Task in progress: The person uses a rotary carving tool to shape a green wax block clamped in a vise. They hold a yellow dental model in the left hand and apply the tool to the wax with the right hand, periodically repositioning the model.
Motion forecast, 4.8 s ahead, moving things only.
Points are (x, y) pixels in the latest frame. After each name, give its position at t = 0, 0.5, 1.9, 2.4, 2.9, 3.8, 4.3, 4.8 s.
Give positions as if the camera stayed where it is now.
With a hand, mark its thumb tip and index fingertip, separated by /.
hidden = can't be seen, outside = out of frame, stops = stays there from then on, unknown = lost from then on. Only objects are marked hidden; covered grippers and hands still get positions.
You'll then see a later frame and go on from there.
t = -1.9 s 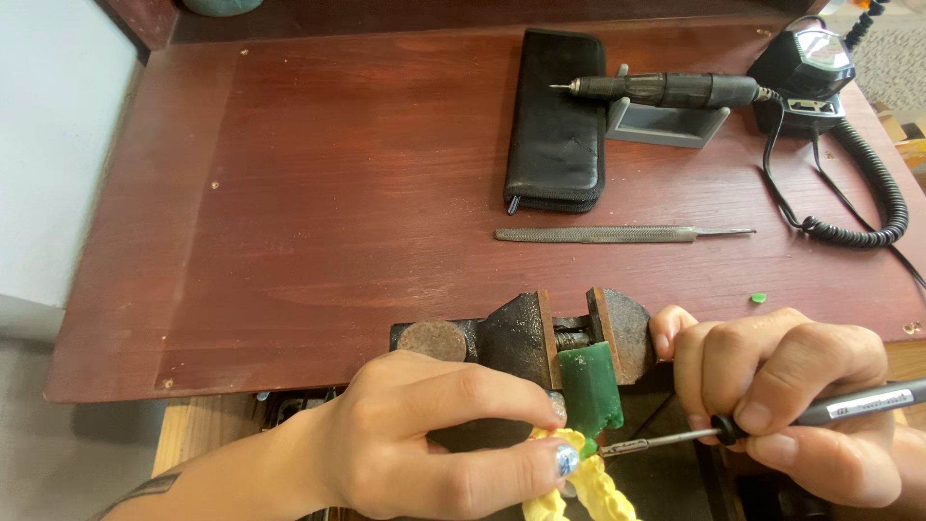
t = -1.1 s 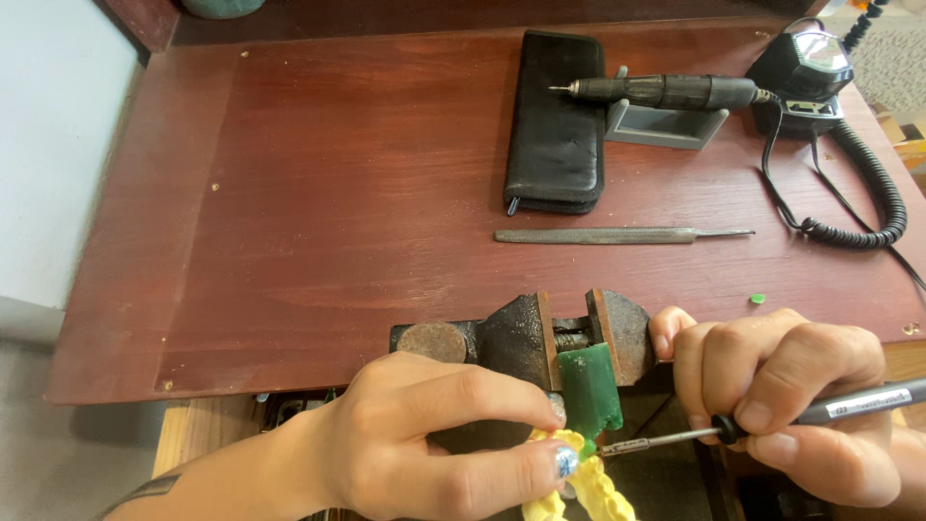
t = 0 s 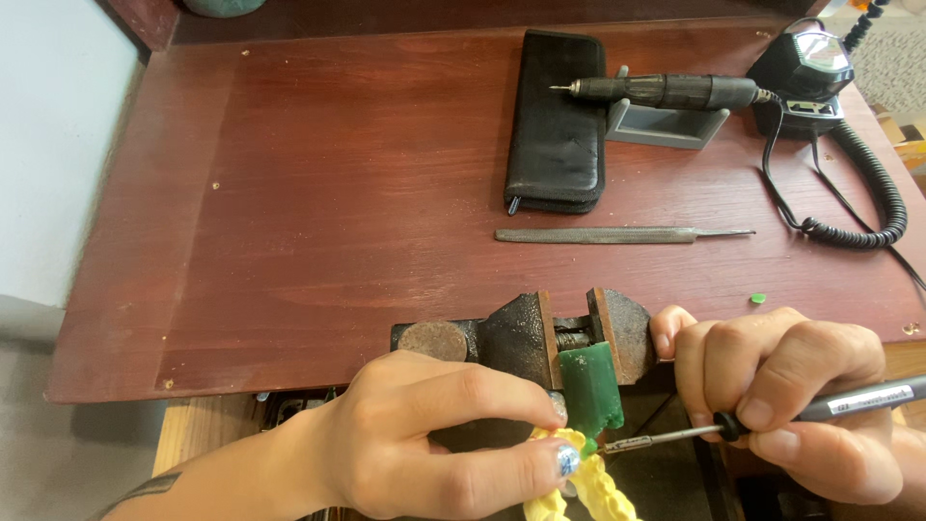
pen-shaped wax carving tool: (729, 426) (730, 424) (731, 424) (733, 421) (731, 421) (741, 417) (752, 386) (746, 390)
left hand: (538, 467)/(553, 461) (538, 471)/(553, 469) (540, 470)/(551, 469) (540, 467)/(551, 467) (544, 473)/(554, 467) (544, 479)/(548, 467) (540, 457)/(550, 425) (544, 463)/(552, 425)
right hand: (768, 436)/(761, 424) (776, 430)/(769, 418) (774, 433)/(766, 421) (775, 433)/(768, 421) (774, 438)/(760, 421) (773, 439)/(765, 421) (797, 384)/(777, 370) (785, 395)/(778, 380)

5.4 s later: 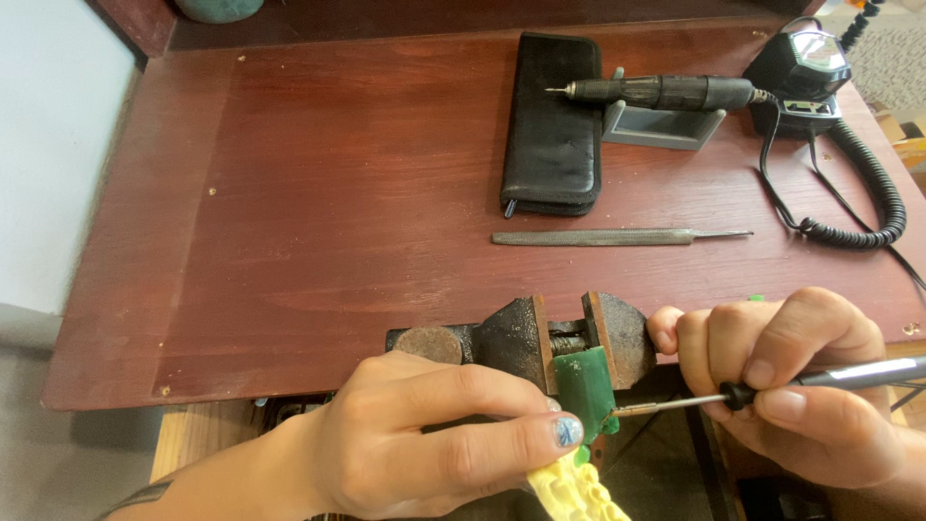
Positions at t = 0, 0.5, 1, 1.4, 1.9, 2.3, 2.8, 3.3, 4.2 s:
pen-shaped wax carving tool: (736, 395) (739, 397) (740, 396) (739, 396) (726, 428) stops
right hand: (780, 403)/(768, 387) (781, 400)/(771, 389) (780, 403)/(769, 392) (785, 403)/(774, 392) (775, 436)/(764, 418) (765, 445)/(757, 423) (762, 447)/(754, 425) (764, 447)/(756, 425) (765, 440)/(759, 423)

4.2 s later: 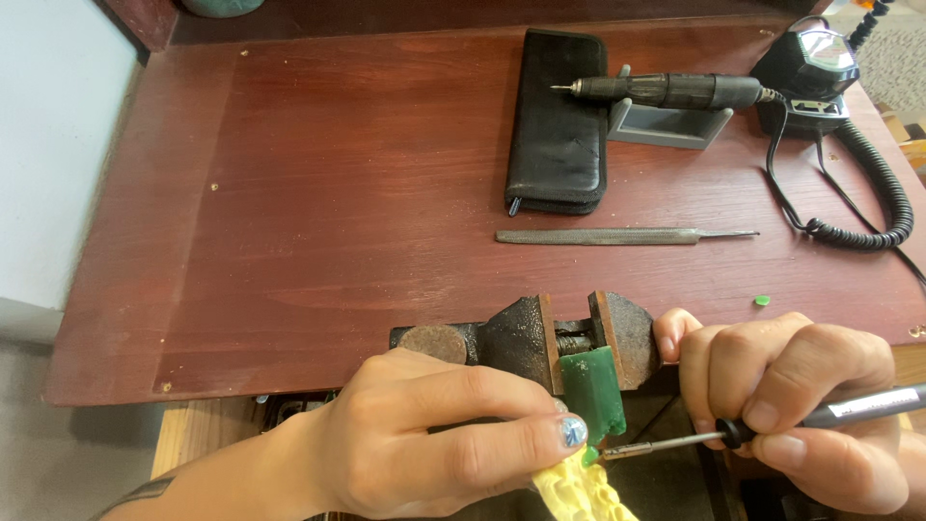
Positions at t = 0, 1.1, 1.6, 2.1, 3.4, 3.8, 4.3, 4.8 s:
pen-shaped wax carving tool: (734, 431) (739, 431) (740, 429) (745, 424) (750, 403) (752, 402) (753, 414) (736, 425)
right hand: (775, 443)/(769, 426) (780, 445)/(775, 427) (785, 442)/(775, 424) (794, 439)/(779, 421) (803, 415)/(792, 402) (799, 409)/(789, 403) (807, 419)/(791, 406) (778, 430)/(764, 412)

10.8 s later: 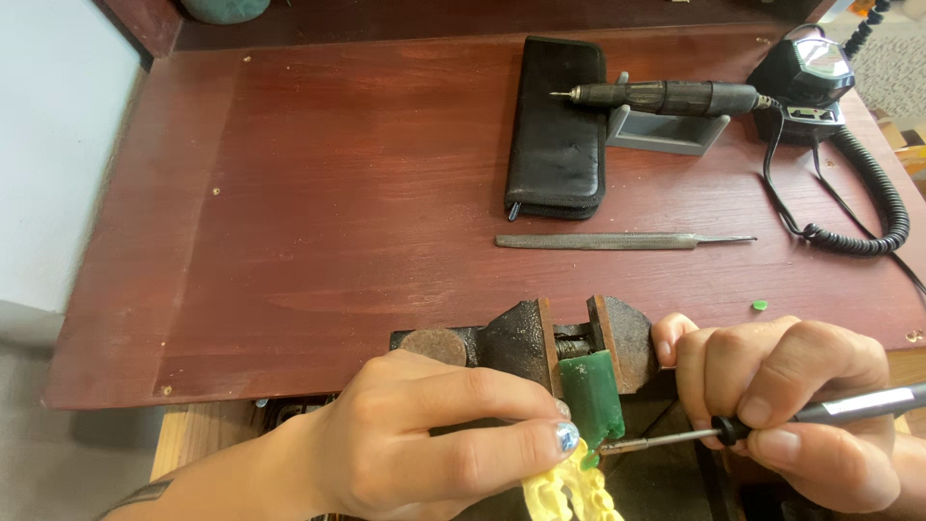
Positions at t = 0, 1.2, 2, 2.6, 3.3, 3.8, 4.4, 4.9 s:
pen-shaped wax carving tool: (729, 428) (752, 411) (751, 410) (756, 413) (740, 421) (748, 412) (747, 411) (742, 430)
left hand: (523, 436)/(556, 442) (532, 454)/(548, 481) (530, 448)/(548, 480) (530, 442)/(555, 482) (534, 475)/(555, 468) (536, 473)/(556, 466) (532, 470)/(553, 468) (532, 459)/(555, 465)
right hand: (764, 438)/(759, 421) (800, 425)/(789, 412) (797, 422)/(788, 415) (803, 419)/(792, 406) (774, 431)/(761, 413) (793, 425)/(786, 412) (796, 419)/(783, 412) (799, 437)/(788, 419)

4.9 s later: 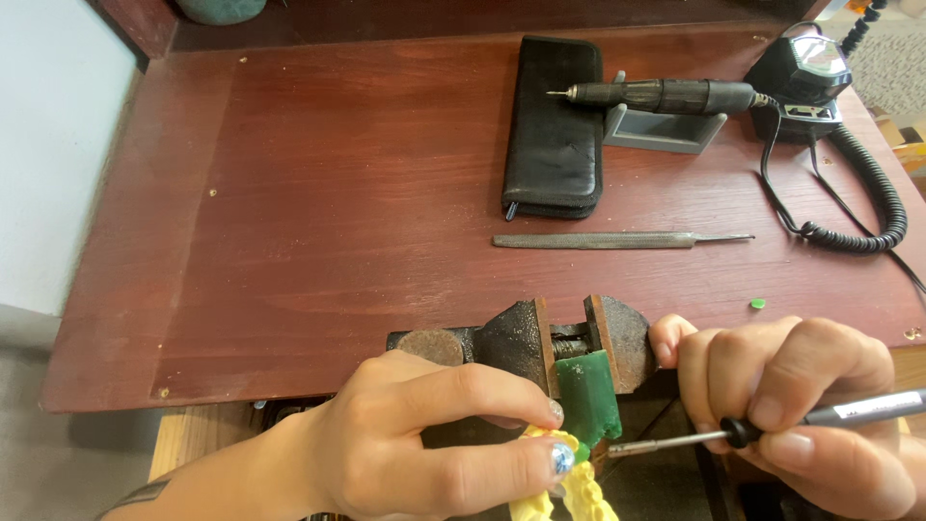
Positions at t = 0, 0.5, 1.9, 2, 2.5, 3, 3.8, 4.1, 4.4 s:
right hand: (796, 438)/(786, 420) (771, 445)/(766, 428) (780, 440)/(769, 423) (780, 440)/(775, 423) (775, 442)/(773, 426) (776, 438)/(772, 426) (783, 435)/(775, 423) (782, 438)/(774, 421) (780, 443)/(774, 425)

